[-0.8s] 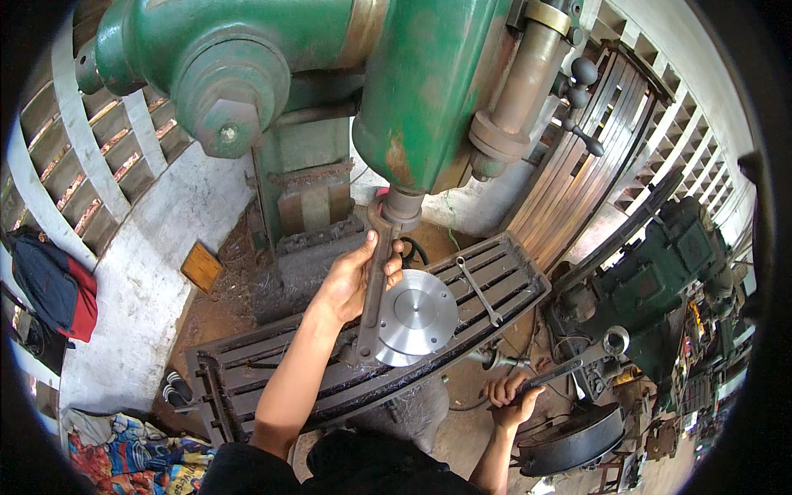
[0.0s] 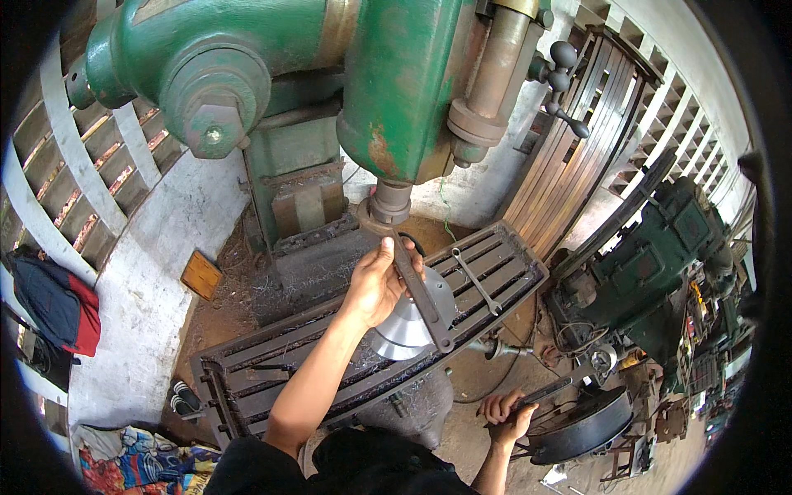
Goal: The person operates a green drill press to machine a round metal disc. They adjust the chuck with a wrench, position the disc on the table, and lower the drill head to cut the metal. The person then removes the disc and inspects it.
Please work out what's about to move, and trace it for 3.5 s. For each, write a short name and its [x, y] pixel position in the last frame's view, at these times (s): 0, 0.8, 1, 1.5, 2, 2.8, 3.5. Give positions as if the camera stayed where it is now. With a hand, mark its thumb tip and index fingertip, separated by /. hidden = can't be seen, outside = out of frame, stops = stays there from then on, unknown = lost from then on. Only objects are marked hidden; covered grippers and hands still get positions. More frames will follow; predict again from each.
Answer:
rusty hook spanner: [412, 280] [421, 270] [439, 256] [432, 264] [443, 246] [443, 242] [447, 220]
large steel ring wrench: [557, 386] [540, 381] [537, 377] [519, 379] [488, 363] [446, 411] [525, 269]
left hand: [382, 238]/[410, 246] [392, 235]/[419, 242] [410, 236]/[433, 237] [403, 239]/[429, 241] [442, 248]/[449, 235] [437, 244]/[452, 237] [444, 219]/[453, 211]
right hand: [539, 408]/[506, 416] [523, 403]/[493, 410] [518, 399]/[490, 405] [505, 401]/[479, 404] [476, 377]/[471, 373] [466, 338]/[466, 336] [493, 269]/[482, 283]

